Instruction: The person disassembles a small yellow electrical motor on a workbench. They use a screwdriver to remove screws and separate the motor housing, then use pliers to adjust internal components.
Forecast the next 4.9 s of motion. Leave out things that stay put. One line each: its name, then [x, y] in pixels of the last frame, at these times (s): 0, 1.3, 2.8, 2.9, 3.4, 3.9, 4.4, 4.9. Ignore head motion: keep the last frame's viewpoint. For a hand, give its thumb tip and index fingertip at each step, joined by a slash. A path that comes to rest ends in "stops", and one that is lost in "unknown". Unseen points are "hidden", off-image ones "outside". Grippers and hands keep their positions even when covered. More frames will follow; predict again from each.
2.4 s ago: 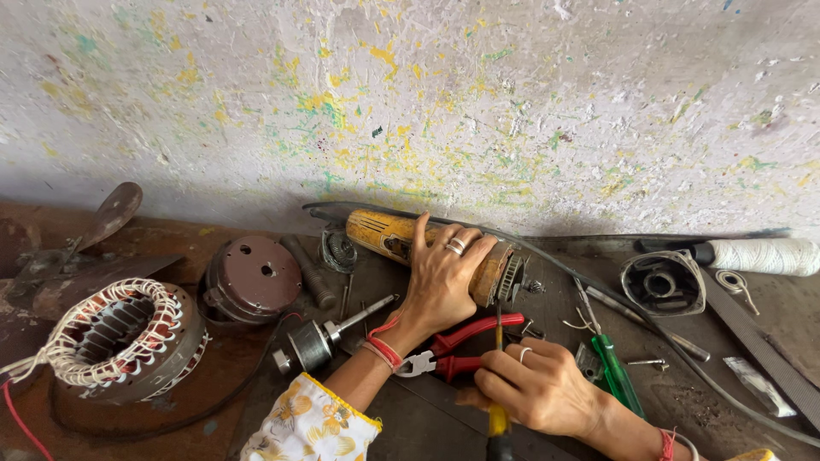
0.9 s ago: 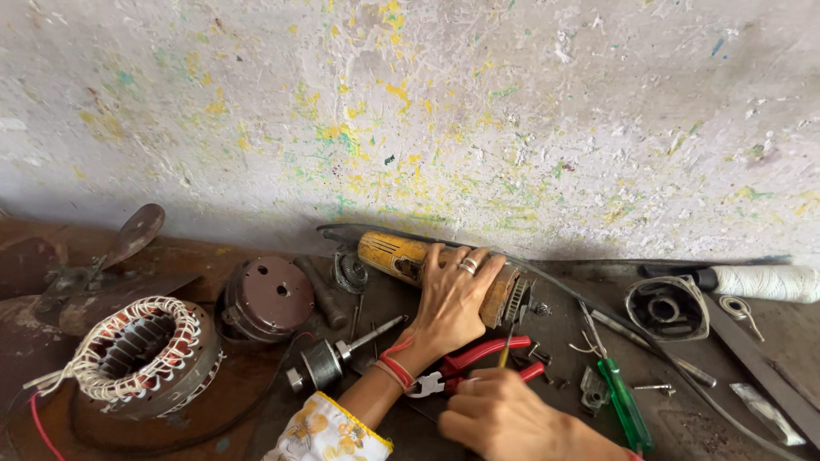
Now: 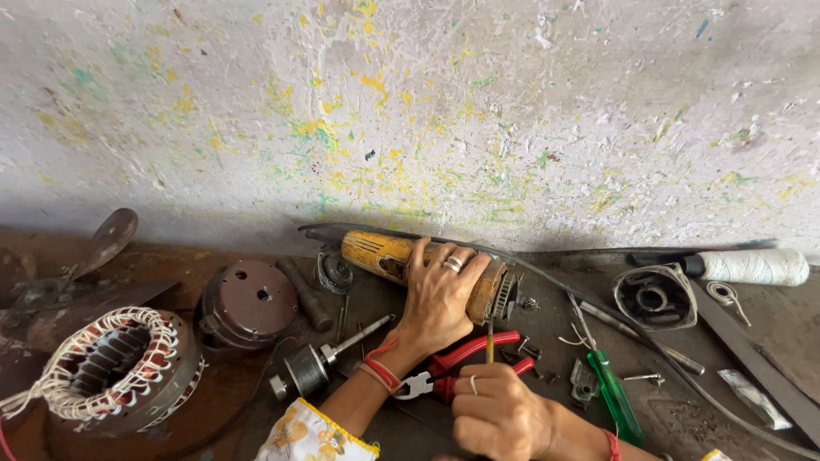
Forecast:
yellow and black screwdriver: [489, 376] [459, 399] [460, 396] [458, 395] [483, 398] [629, 209] [545, 270] [598, 316]
right hand: [444, 455]/[489, 433] [437, 410]/[443, 400] [447, 412]/[449, 401] [450, 408]/[448, 397] [453, 391]/[474, 389] [588, 219]/[592, 234] [529, 262]/[541, 249] [494, 324]/[515, 253]

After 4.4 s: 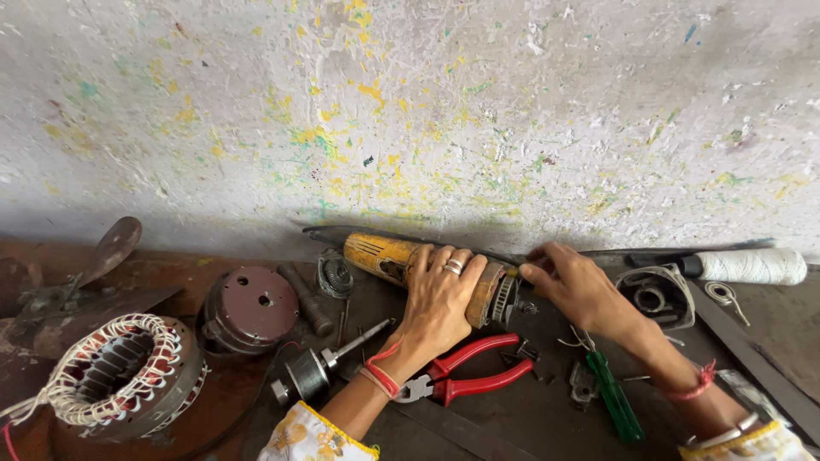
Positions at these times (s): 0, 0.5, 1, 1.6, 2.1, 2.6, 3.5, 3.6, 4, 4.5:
yellow and black screwdriver: [538, 273] [591, 320] stops
right hand: [524, 266]/[536, 253] [490, 328]/[510, 257] [492, 327]/[507, 266] [492, 329]/[508, 266] [495, 326]/[511, 276] stops

